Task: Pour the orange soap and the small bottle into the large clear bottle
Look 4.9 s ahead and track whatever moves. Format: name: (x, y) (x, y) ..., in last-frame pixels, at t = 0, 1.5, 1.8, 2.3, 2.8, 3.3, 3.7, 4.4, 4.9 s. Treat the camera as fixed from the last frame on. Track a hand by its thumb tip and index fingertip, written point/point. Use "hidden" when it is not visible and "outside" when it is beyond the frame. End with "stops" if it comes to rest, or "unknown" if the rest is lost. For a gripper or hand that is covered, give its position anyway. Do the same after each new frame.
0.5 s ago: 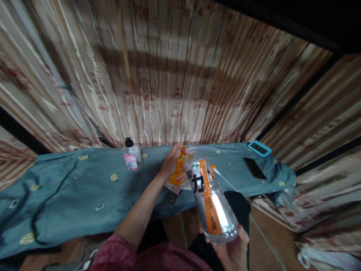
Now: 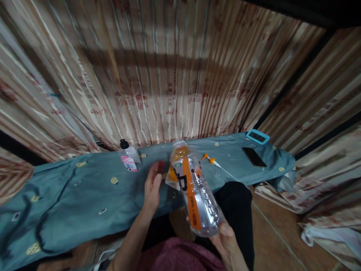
large clear bottle with orange label: (196, 192) (134, 184) (133, 185) (135, 188) stops
orange pump dispenser with tube: (213, 161) (212, 162) (215, 161) (250, 160) outside (257, 128) (201, 123) (180, 141) (181, 140)
left hand: (159, 174)/(162, 164) (147, 193)/(133, 187) (147, 195)/(130, 186) (156, 224)/(134, 203) (183, 187)/(164, 167) (187, 160)/(171, 146) (186, 160)/(176, 148) stops
right hand: (219, 225)/(207, 204) (213, 165)/(215, 165) (217, 164)/(219, 166) (252, 168)/(250, 160) (314, 175)/(313, 166) (235, 132)/(235, 129) (192, 133)/(191, 130) (180, 151)/(177, 143) (179, 152)/(180, 144)

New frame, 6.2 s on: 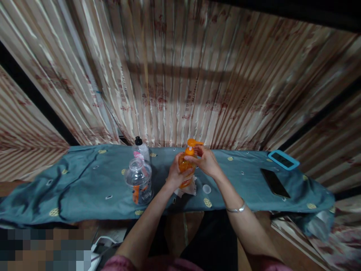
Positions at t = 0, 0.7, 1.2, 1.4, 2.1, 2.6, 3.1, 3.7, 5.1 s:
right hand: (186, 156)/(190, 149) (185, 156)/(190, 149) (185, 156)/(186, 149) (185, 154)/(190, 150) (185, 153)/(186, 151) (185, 153)/(187, 154) (190, 157)/(193, 149) (185, 184)/(189, 172) (196, 165)/(186, 163)

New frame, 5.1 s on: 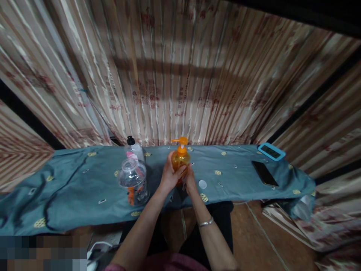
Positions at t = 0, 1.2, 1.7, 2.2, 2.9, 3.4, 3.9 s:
white paper tissue: hidden (182, 156) (183, 155) (182, 162) (186, 174) (179, 161) (182, 160)
left hand: (184, 166)/(175, 152) (177, 176)/(172, 158) unknown
right hand: (191, 162)/(180, 162) (178, 157)/(181, 151) (181, 160)/(184, 152) (184, 161)/(186, 151) (191, 166)/(181, 167) (184, 158)/(184, 149) (186, 160)/(188, 150)

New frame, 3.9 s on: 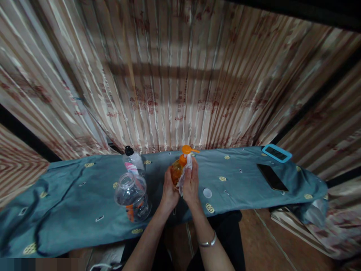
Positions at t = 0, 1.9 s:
right hand: (189, 169)/(191, 157) (192, 153)/(186, 158)

